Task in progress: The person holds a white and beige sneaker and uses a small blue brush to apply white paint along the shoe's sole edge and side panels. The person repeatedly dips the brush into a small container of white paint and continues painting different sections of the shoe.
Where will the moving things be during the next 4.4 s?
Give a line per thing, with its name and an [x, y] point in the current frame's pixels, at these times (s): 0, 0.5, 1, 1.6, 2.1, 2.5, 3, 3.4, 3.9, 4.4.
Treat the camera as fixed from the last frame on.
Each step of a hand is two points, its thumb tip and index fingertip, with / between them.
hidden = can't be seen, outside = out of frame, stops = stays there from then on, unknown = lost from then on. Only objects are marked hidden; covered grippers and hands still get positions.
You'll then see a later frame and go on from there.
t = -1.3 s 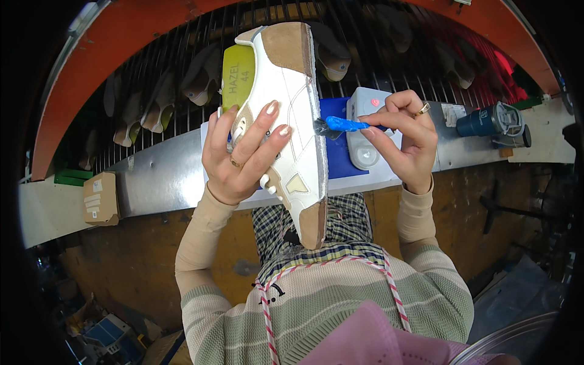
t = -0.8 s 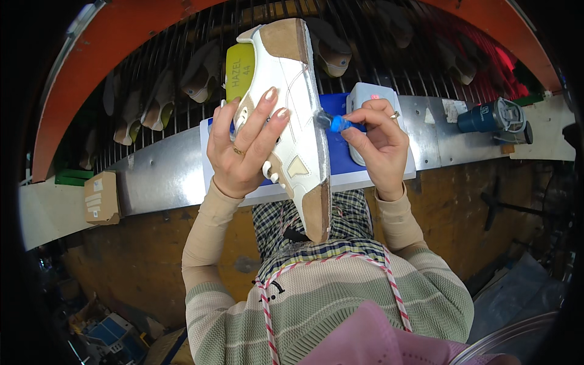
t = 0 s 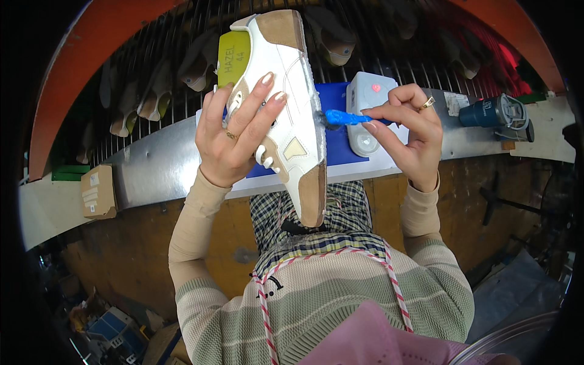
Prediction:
white and beige sneaker: [281, 111] [274, 112] [274, 116] [293, 103] [291, 105] [295, 112] [294, 114] [289, 114] [285, 119] [286, 131]
small blue brush: [354, 118] [365, 143] [384, 144] [365, 145] [358, 133] [355, 112] [355, 115] [355, 143] [355, 149] [352, 132]
left hand: [273, 118]/[280, 97] [266, 117]/[269, 89] [269, 121]/[258, 84] [282, 104]/[283, 69] [277, 107]/[282, 74] [281, 118]/[288, 85] [279, 117]/[285, 83] [273, 116]/[277, 77] [265, 128]/[265, 82] [274, 153]/[274, 101]
right hand: [365, 126]/[370, 111] [373, 145]/[374, 132] [384, 148]/[389, 148] [369, 158]/[366, 153] [360, 144]/[367, 130] [365, 124]/[371, 111] [363, 126]/[368, 111] [363, 149]/[366, 132] [362, 151]/[366, 131] [352, 141]/[355, 117]

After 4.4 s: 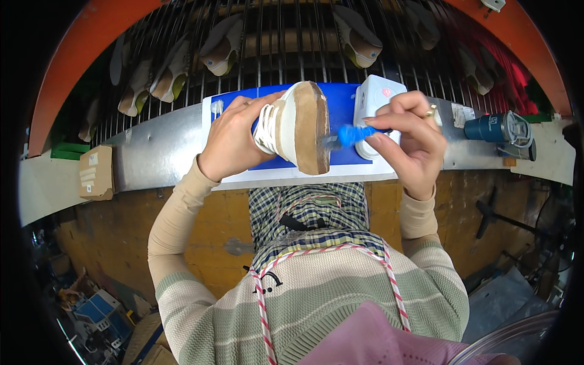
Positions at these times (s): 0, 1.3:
white and beige sneaker: [294, 126] [291, 110]
left hand: [280, 147]/[285, 95] [262, 125]/[266, 77]

